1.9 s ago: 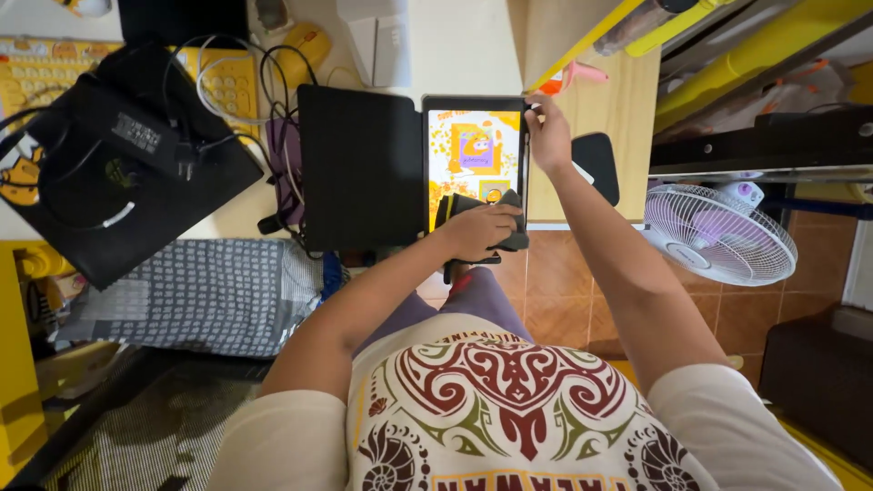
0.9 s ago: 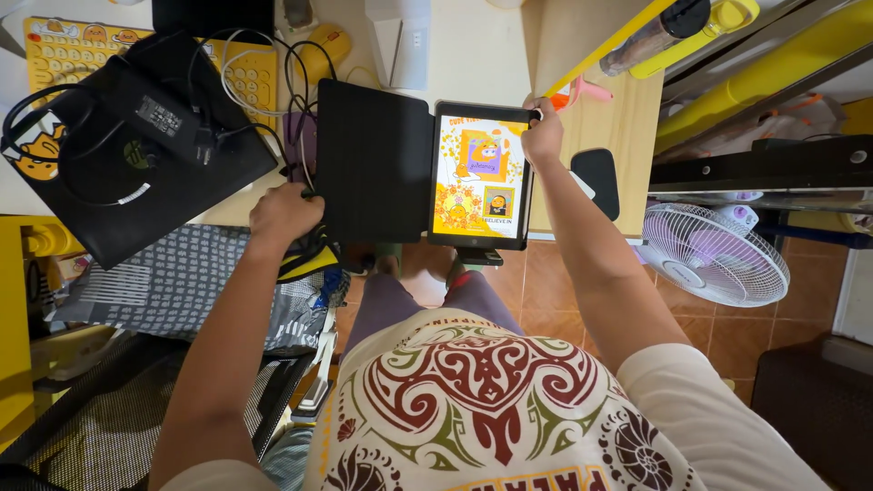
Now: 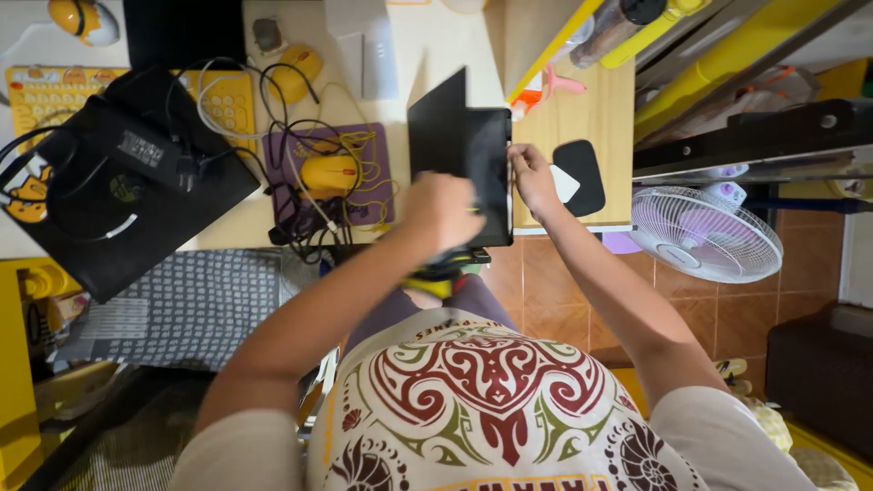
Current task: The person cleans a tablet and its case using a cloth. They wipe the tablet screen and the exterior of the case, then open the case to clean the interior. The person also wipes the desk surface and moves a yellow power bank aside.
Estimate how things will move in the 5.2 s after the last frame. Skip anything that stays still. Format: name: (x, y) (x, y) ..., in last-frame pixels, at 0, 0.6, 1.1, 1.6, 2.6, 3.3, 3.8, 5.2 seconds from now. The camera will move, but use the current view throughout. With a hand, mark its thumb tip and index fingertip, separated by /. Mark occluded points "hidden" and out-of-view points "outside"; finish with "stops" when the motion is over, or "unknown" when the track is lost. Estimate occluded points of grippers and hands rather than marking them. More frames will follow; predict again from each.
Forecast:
tablet in black folio case: (464, 170) (452, 169) (461, 172) (576, 185) (563, 189) stops
grey and yellow cleaning cloth: (443, 266) (413, 231) (404, 220) (535, 225) (523, 236) (471, 109) (521, 132) (465, 170)
yellow plastic box: hidden hidden hidden outside outside outside hidden (448, 151)
left hand: (471, 223)/(455, 212) (451, 193)/(429, 185) (429, 185)/(407, 179) (559, 195)/(541, 190) (543, 189)/(535, 166) outside outside (434, 175)/(417, 163)
right hand: (513, 149)/(510, 149) (503, 175)/(515, 163) (507, 181)/(512, 177) (616, 185)/(624, 173) (535, 204)/(547, 179) (467, 129)/(473, 74) (507, 145)/(530, 103) (480, 196)/(467, 166)

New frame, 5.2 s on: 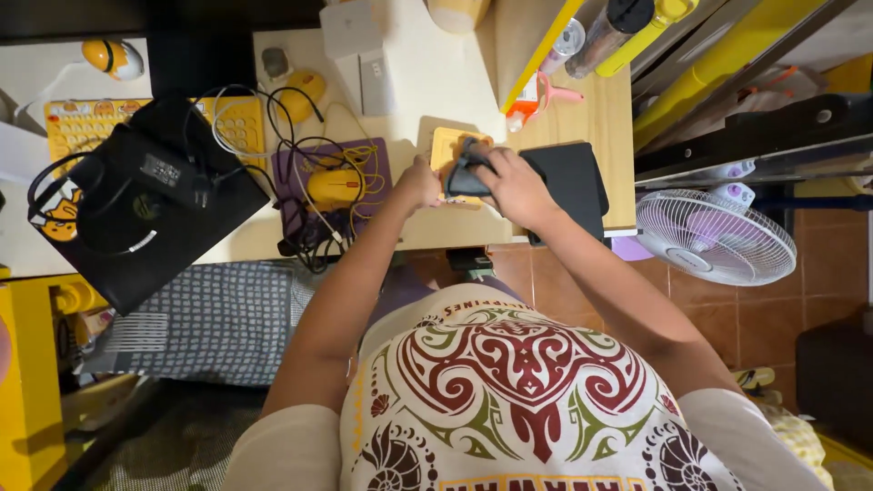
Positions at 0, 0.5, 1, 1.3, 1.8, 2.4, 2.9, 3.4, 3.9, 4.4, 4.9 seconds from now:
grey and yellow cleaning cloth: (471, 173) (476, 157) (466, 133) (480, 161) (455, 134) (476, 165) (475, 153) (469, 178) (454, 162) (472, 181) (499, 124)
yellow plastic box: (454, 157) (467, 174) (473, 175) (473, 167) (471, 172) (474, 154) (464, 173) (464, 137) (472, 135) (477, 133) (474, 148)
left hand: (442, 181)/(425, 170) (446, 181)/(438, 169) (454, 183)/(442, 151) (458, 185)/(440, 157) (455, 178)/(441, 161) (453, 182)/(443, 168) (459, 205)/(456, 127) (447, 182)/(449, 104) (466, 171)/(444, 106) (460, 169)/(456, 99) (471, 192)/(462, 118)
right hand: (486, 198)/(473, 169) (499, 177)/(473, 158) (469, 154)/(471, 124) (509, 169)/(481, 157) (463, 157)/(460, 123) (484, 184)/(476, 160) (486, 180)/(478, 152) (488, 190)/(478, 170) (459, 176)/(468, 142) (476, 190)/(494, 162) (492, 141)/(495, 117)

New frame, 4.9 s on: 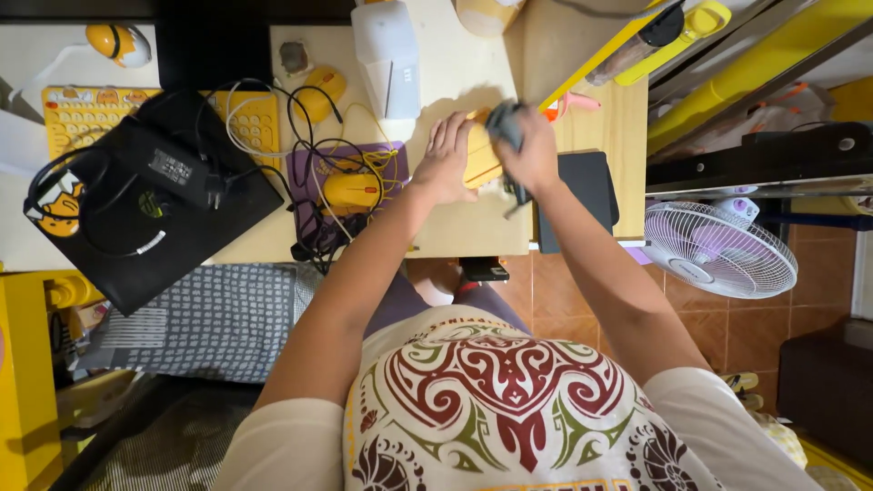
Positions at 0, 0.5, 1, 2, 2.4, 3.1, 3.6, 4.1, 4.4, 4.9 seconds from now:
grey and yellow cleaning cloth: (505, 130) (489, 144) (452, 185) (447, 165) (433, 151) (445, 180) (501, 167) (490, 195) (482, 107) (481, 140)
yellow plastic box: (479, 153) (466, 165) (478, 177) (463, 164) (460, 168) (451, 143) (451, 141) (468, 152) (468, 167) (475, 199)
left hand: (473, 197)/(467, 121) (443, 194)/(473, 114) (500, 160)/(472, 87) (457, 155)/(458, 122) (465, 152)/(467, 119) (444, 194)/(445, 170) (510, 156)/(496, 116) (452, 194)/(492, 129) (448, 204)/(491, 165) (464, 209)/(502, 197)
right hand: (497, 146)/(501, 122) (483, 147)/(491, 119) (473, 141)/(467, 135) (457, 171)/(469, 119) (449, 190)/(471, 108) (473, 191)/(453, 112) (476, 215)/(500, 158) (476, 233)/(489, 194) (479, 141)/(481, 102) (486, 162)/(470, 131)

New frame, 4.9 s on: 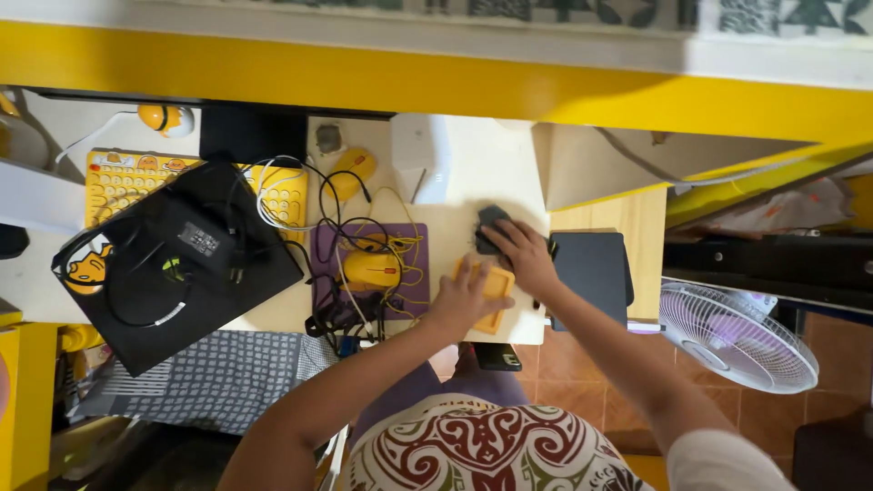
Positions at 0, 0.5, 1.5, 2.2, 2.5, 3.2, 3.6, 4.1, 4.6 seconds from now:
grey and yellow cleaning cloth: (496, 232) (491, 213) (481, 189) (478, 181) (477, 178) (475, 225) (493, 177) (506, 197) (497, 209)
yellow plastic box: (487, 293) (481, 282) (499, 117) hidden hidden hidden hidden hidden (445, 110)
left hand: (475, 299)/(515, 291) (471, 295)/(511, 280) (472, 149)/(475, 100) (425, 81)/(406, 43) (423, 75)/(404, 41) (461, 52)/(445, 24) (459, 57)/(443, 33) (495, 199)/(488, 165) (493, 225)/(497, 193)
right hand: (501, 253)/(486, 224) (498, 235)/(482, 209) (478, 213)/(475, 186) (446, 136)/(445, 111) (454, 174)/(452, 147) (477, 250)/(468, 221) (474, 184)/(495, 159) (511, 220)/(506, 198) (496, 232)/(501, 200)

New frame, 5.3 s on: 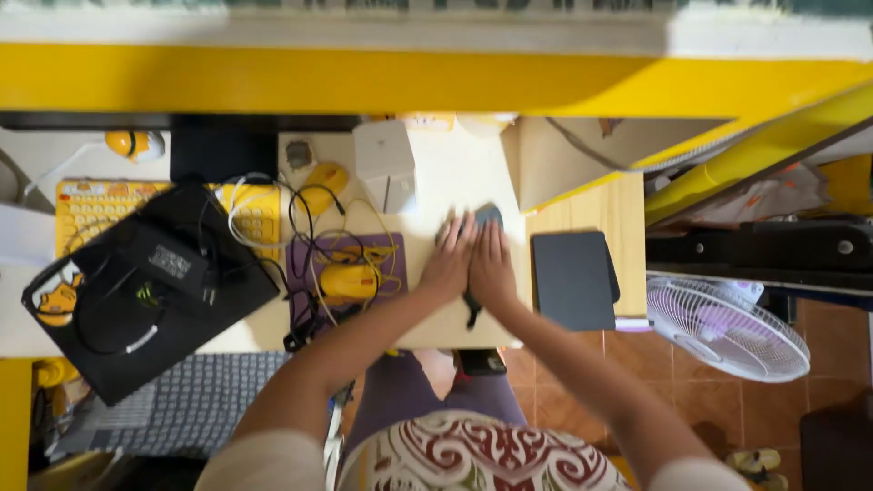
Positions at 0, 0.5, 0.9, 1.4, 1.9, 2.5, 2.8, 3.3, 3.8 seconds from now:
grey and yellow cleaning cloth: (477, 229) (489, 219) (485, 224) (469, 234) (454, 237) (467, 225) (394, 162) (440, 146) (454, 226)
left hand: (470, 250)/(477, 217) (475, 236)/(480, 204) (473, 242)/(480, 210) (459, 264)/(448, 231) (454, 292)/(444, 254) (425, 158)/(341, 127) (415, 170)/(347, 143) (424, 175)/(357, 151) (399, 177)/(345, 137)
right hand: (475, 256)/(480, 227) (484, 246)/(490, 212) (481, 257)/(486, 218) (468, 285)/(463, 235) (457, 286)/(444, 246) (485, 236)/(473, 210) (426, 174)/(383, 167) (441, 155)/(431, 133) (446, 259)/(426, 224)

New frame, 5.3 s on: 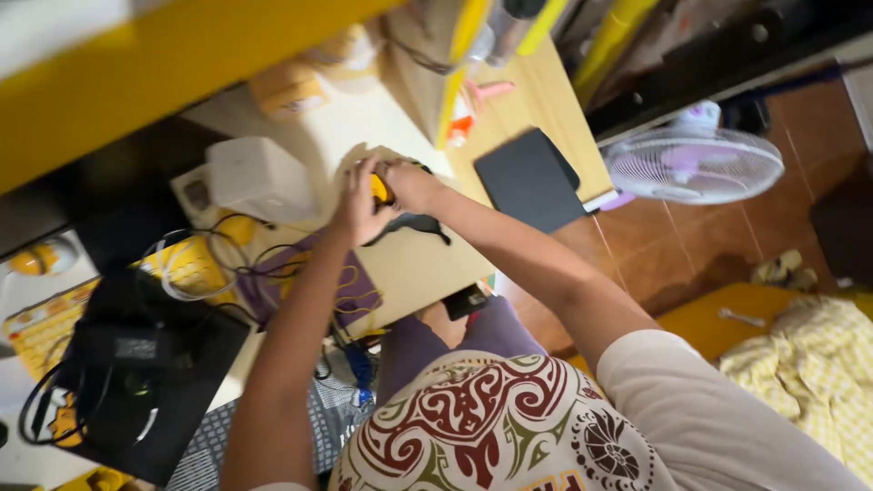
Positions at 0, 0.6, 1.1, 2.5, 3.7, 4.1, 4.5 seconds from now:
tablet in black folio case: (529, 181) (523, 182) (513, 191) (363, 211) (385, 148) (402, 157) (379, 144)
grey and yellow cleaning cloth: (406, 215) (375, 205) (375, 205) (486, 209) (410, 198) (430, 264) (426, 252)
small yellow-orange gadget: (381, 188) (352, 195) (352, 195) (497, 182) (438, 178) (427, 253) hidden
left hand: (393, 208)/(375, 157) (518, 214)/(522, 196) (496, 196)/(478, 210) (324, 209)/(312, 209) (343, 153)/(331, 158) (361, 153)/(334, 150) (442, 219)/(404, 180)
right hand: (388, 207)/(377, 174) (561, 175)/(564, 173) (549, 177)/(553, 172) (495, 222)/(489, 189) (414, 216)/(417, 179) (453, 288)/(417, 273) (471, 224)/(457, 202)

